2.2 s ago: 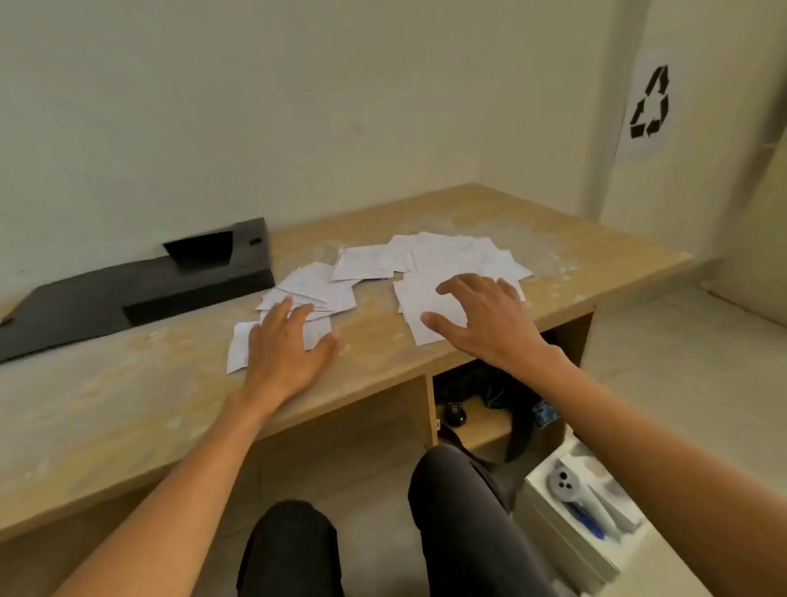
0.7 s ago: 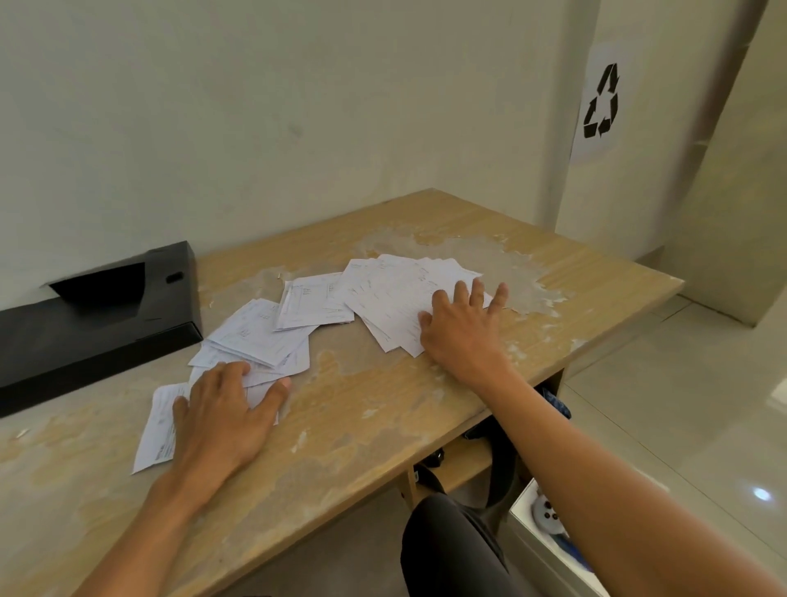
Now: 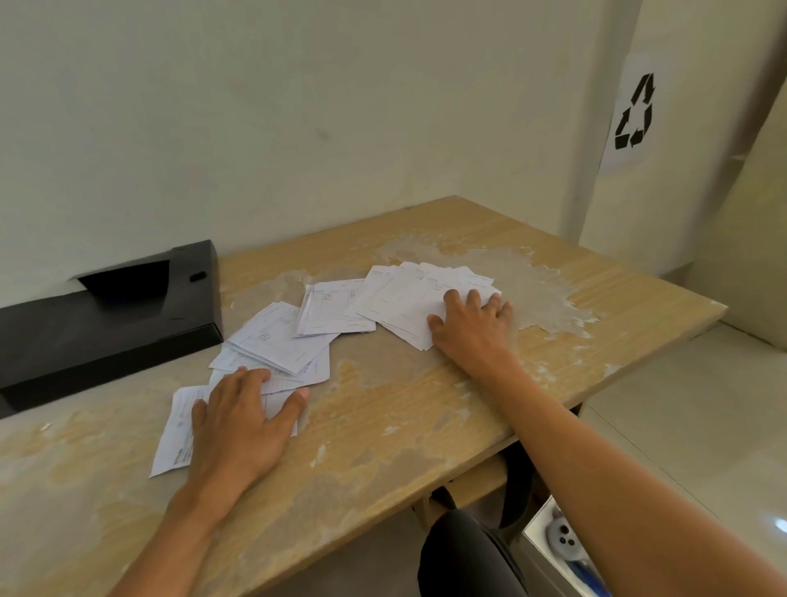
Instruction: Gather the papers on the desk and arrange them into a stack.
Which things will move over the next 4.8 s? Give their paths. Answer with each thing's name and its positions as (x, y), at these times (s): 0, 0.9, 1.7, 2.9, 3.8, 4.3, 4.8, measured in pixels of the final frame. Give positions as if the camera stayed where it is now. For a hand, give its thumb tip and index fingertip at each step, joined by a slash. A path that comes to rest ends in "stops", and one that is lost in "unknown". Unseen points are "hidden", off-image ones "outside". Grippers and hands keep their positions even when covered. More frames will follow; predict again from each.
stack of white papers: (350, 315) (322, 327) (305, 334) (318, 320) (324, 318) (326, 301) (323, 274)
left hand: (300, 385)/(268, 369) (302, 382)/(271, 357) (251, 385)/(167, 375) (261, 336)/(231, 343) (313, 321)/(272, 314) (318, 308)/(292, 285) (304, 287)/(297, 257)
right hand: (434, 314)/(453, 296) (386, 298)/(416, 276) (384, 296)/(402, 276) (380, 297)/(402, 276) (367, 290)/(378, 279) (345, 273)/(387, 250) (344, 254)/(365, 239)

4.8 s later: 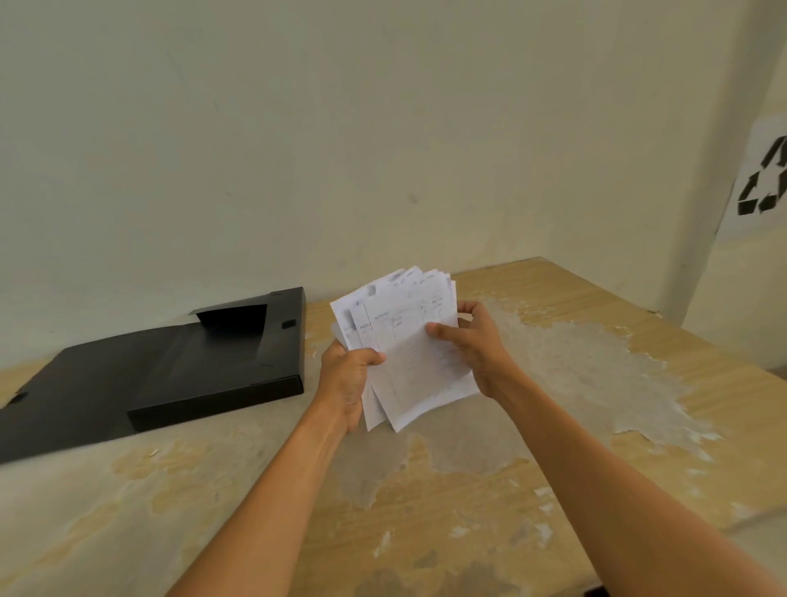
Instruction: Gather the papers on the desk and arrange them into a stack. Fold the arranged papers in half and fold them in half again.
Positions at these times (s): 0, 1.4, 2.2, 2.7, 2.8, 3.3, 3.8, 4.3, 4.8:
stack of white papers: (403, 345) (407, 368) (409, 371) (412, 377) (414, 375) (405, 377) (418, 375) (407, 365) (404, 383)
left hand: (384, 356)/(380, 325) (404, 385)/(397, 352) (405, 342)/(389, 319) (399, 341)/(393, 305) (402, 344)/(381, 290) (393, 362)/(376, 344) (408, 358)/(393, 335) (403, 334)/(402, 319) (377, 378)/(367, 358)
right hand: (426, 327)/(446, 311) (424, 411)/(424, 374) (411, 362)/(424, 330) (426, 337)/(426, 306) (420, 349)/(436, 296) (416, 370)/(437, 338) (435, 370)/(429, 351) (425, 362)/(431, 352) (429, 365)/(445, 341)

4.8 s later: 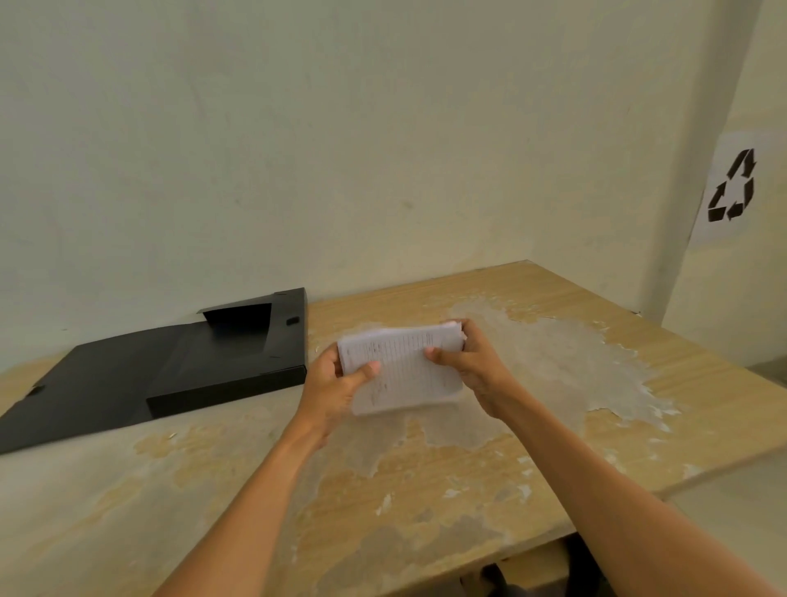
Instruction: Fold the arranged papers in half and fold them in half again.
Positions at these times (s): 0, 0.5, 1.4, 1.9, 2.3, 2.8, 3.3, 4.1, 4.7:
stack of white papers: (402, 368) (403, 376) (403, 377) (408, 370) (401, 374) (399, 374) (399, 371) (393, 341) (393, 360)
left hand: (378, 363)/(369, 346) (386, 366)/(366, 355) (382, 353)/(352, 330) (377, 357)/(379, 336) (378, 368)/(372, 357) (372, 372)/(361, 353) (368, 371)/(364, 347) (385, 337)/(387, 323) (381, 362)/(379, 345)
right hand: (424, 352)/(438, 331) (424, 367)/(444, 324) (423, 355)/(450, 321) (424, 354)/(422, 346) (420, 365)/(419, 351) (420, 371)/(418, 353) (424, 361)/(425, 346) (397, 346)/(392, 331) (395, 368)/(393, 357)

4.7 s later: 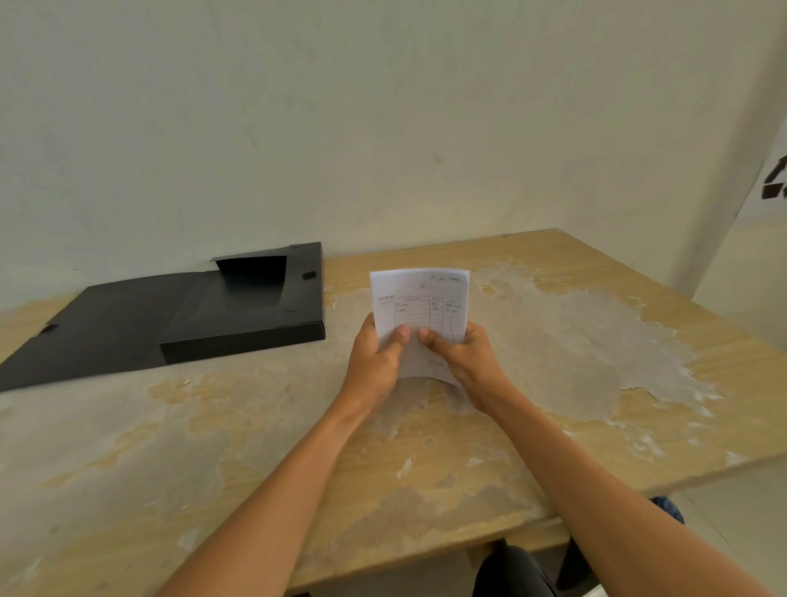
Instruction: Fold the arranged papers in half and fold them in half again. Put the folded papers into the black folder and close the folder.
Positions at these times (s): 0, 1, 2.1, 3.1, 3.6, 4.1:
stack of white papers: (419, 321) (324, 306) (252, 291) (277, 293) stops
left hand: (406, 323)/(404, 305) (297, 298)/(298, 297) (236, 284)/(238, 286) (276, 291)/(268, 291) (253, 284)/(253, 288) (114, 340)/(90, 345)
right hand: (421, 330)/(418, 319) (351, 325)/(347, 333) (265, 328)/(294, 294) (266, 332)/(294, 295) (269, 333)/(297, 297) (270, 334)/(288, 303)

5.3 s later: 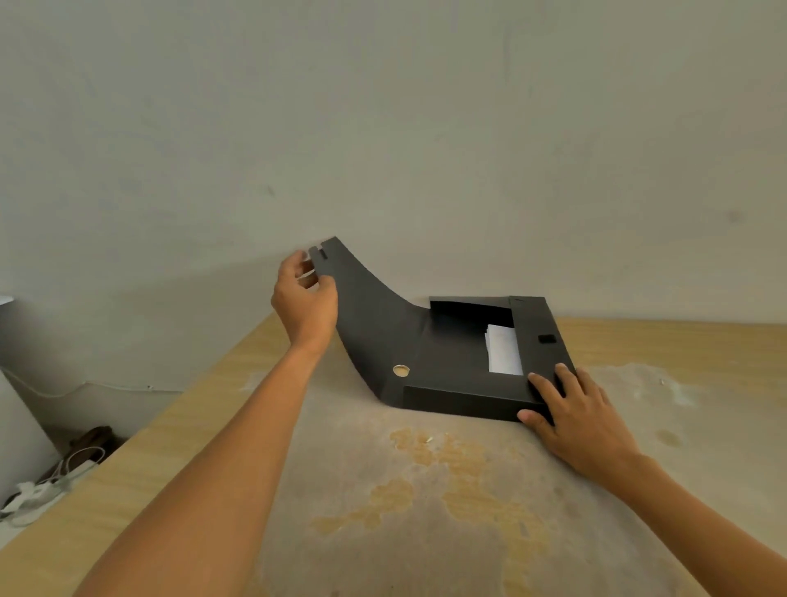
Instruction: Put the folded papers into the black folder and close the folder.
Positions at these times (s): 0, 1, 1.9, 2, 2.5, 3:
black box folder: (449, 351) (517, 351) (502, 354) stops
left hand: (319, 277)/(301, 250) (570, 381)/(576, 352) (555, 348)/(557, 330) (555, 349)/(556, 331) (562, 347)/(564, 330) (565, 348)/(564, 328)
right hand: (530, 406)/(535, 367) (574, 413)/(627, 354) (574, 416)/(569, 377) (573, 417)/(565, 373) (575, 416)/(565, 373) (580, 418)/(571, 374)

